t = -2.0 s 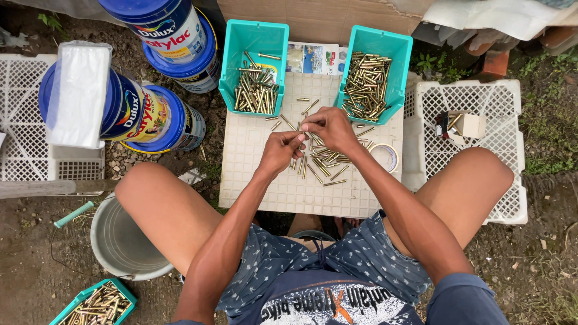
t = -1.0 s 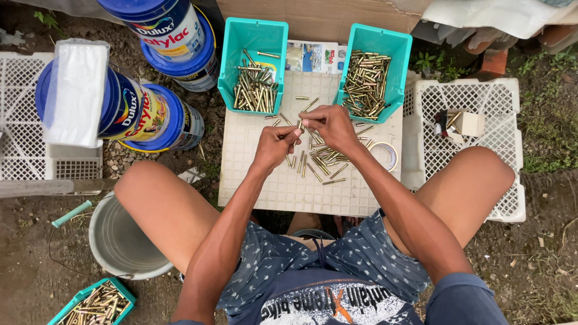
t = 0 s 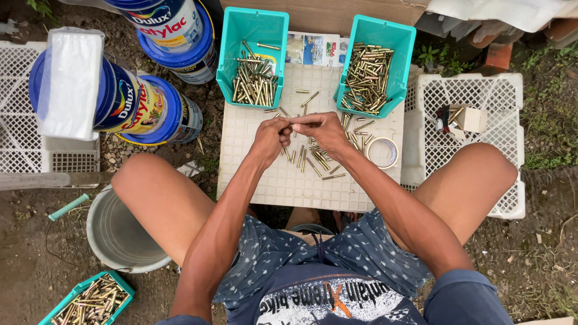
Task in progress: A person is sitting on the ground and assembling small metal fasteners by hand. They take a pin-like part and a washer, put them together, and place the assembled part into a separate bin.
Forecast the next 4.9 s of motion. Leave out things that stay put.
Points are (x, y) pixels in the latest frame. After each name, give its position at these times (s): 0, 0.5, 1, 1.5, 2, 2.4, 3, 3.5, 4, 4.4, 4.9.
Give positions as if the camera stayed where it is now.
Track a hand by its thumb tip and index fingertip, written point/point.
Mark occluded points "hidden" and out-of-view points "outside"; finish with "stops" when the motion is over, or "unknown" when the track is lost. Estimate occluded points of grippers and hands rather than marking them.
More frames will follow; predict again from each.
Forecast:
left hand: (288, 122)/(295, 123) (300, 122)/(299, 124) (294, 123)/(294, 125) (300, 128)/(300, 128) (310, 124)/(312, 124) (309, 123)/(312, 123) (296, 122)/(294, 122) (291, 122)/(294, 123) (294, 123)/(293, 124) (294, 125)/(292, 126) (297, 126)/(296, 127)
right hand: (290, 128)/(292, 117) (297, 130)/(295, 109) (317, 141)/(322, 144) (312, 148)/(321, 149) (315, 131)/(315, 122) (314, 131)/(314, 124) (313, 144)/(309, 142) (310, 144)/(308, 140) (314, 145)/(310, 140) (316, 150)/(314, 148) (312, 147)/(313, 147)

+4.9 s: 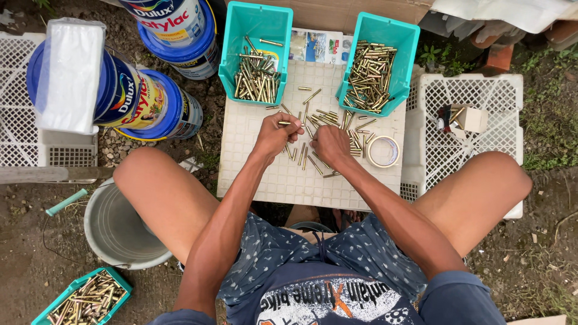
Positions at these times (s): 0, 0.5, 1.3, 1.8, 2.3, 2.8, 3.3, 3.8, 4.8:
brass-coloured fastener pin: (285, 123) (289, 122) (296, 118) stops
left hand: (300, 123)/(299, 124) (301, 120)/(303, 122) (310, 116)/(308, 116) (311, 115)/(308, 112) (309, 116)/(310, 113) (302, 115)/(303, 116) stops
right hand: (314, 144)/(315, 144) (308, 128)/(308, 127) (312, 119)/(311, 118) (310, 117)/(313, 112) (310, 118)/(310, 111) (306, 122)/(307, 114) (308, 115)/(308, 110) (310, 122)/(308, 116) (311, 124)/(309, 116)

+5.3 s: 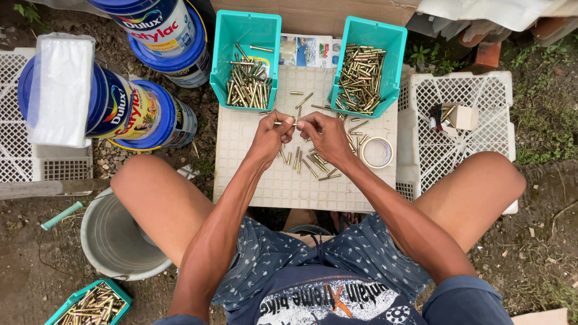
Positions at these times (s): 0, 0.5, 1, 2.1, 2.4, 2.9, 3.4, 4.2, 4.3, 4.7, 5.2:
brass-coloured fastener pin: (286, 124) (291, 125) (295, 121) (296, 122) (296, 120) (293, 122) (294, 123) (290, 119) (290, 119) (293, 119) (264, 113)
left hand: (291, 119)/(292, 122) (296, 121)/(297, 123) (282, 110)/(292, 117) (282, 108)/(291, 114) (283, 109)/(292, 114) (285, 110)/(293, 117) (283, 111)/(291, 117) (281, 108)/(288, 114) (281, 108)/(288, 114) (280, 109)/(288, 113) (254, 115)/(256, 112)
right hand: (300, 123)/(298, 125) (303, 118)/(310, 145) (301, 126)/(312, 125) (299, 132)/(306, 122) (297, 132)/(304, 119) (300, 128)/(309, 131) (303, 116)/(306, 137) (304, 116)/(306, 136) (303, 115)/(305, 135) (301, 114)/(310, 130) (304, 128)/(309, 146)

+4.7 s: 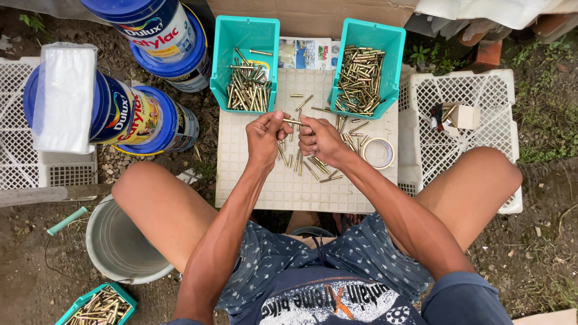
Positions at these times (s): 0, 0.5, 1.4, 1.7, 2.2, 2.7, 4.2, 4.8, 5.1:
teal plastic bin of metal pins: (367, 69) (367, 69) (367, 69) (367, 69) (367, 69) (367, 69) (369, 51) (372, 56) (373, 56)
brass-coloured fastener pin: (293, 121) (264, 115) hidden hidden hidden hidden hidden hidden hidden
left hand: (280, 111)/(288, 115) (254, 117)/(256, 115) (317, 149)/(316, 151) (318, 153)/(315, 154) (309, 156)/(305, 152) (304, 156)/(301, 152) (314, 148)/(314, 143) (343, 103)/(333, 79) (340, 100)/(334, 78)
right hand: (301, 116)/(310, 132) (303, 129)/(310, 147) (365, 107)/(351, 107) (355, 103)/(352, 104) (355, 96)/(350, 93) (350, 95)/(352, 88) (373, 100)/(358, 98) (369, 105)/(365, 98) (367, 89)/(355, 81)

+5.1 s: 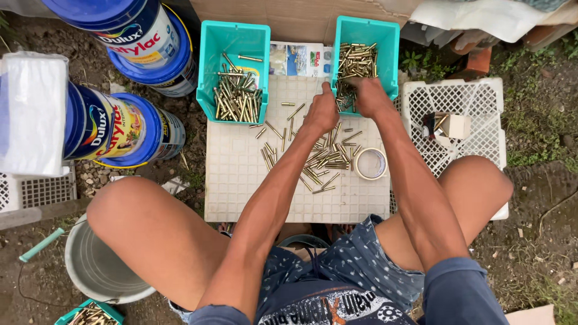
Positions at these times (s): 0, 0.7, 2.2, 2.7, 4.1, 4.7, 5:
teal plastic bin of metal pins: (366, 66) (364, 65) (365, 74) (361, 78) (359, 84) (363, 89) (363, 89)
handful of brass-coloured pins: hidden hidden (343, 107) (336, 108) (323, 128) (322, 144) (318, 154)
left hand: (332, 110)/(326, 86) (333, 110)/(326, 87) (335, 119)/(327, 98) (329, 120)/(323, 97) (315, 119)/(322, 125) (311, 127)/(321, 130) (304, 132)/(321, 137)
right hand: (359, 98)/(347, 89) (356, 109)/(350, 89) (335, 105)/(333, 103) (330, 106)/(332, 110) (326, 114)/(330, 110) (338, 156)/(327, 139) (340, 150)/(326, 138)

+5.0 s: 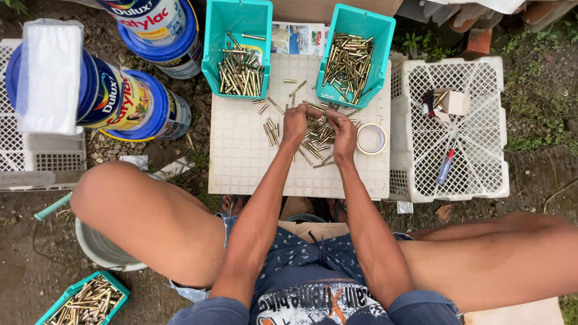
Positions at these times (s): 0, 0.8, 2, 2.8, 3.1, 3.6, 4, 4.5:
handful of brass-coloured pins: (319, 126) (310, 127) (323, 132) (325, 131) (323, 131) (313, 133) (308, 131) (310, 124)
left hand: (305, 105)/(321, 110) (312, 113)/(315, 96) (332, 94)/(326, 88) (335, 106)/(337, 97) (329, 106)/(333, 97) (304, 112)/(308, 106) (292, 132)/(301, 114) (287, 145)/(291, 140)
right hand: (339, 121)/(326, 111) (306, 132)/(311, 113) (348, 103)/(346, 93) (345, 111)/(348, 96) (343, 115)/(339, 104) (339, 133)/(335, 118) (327, 133)/(315, 118) (334, 140)/(325, 134)

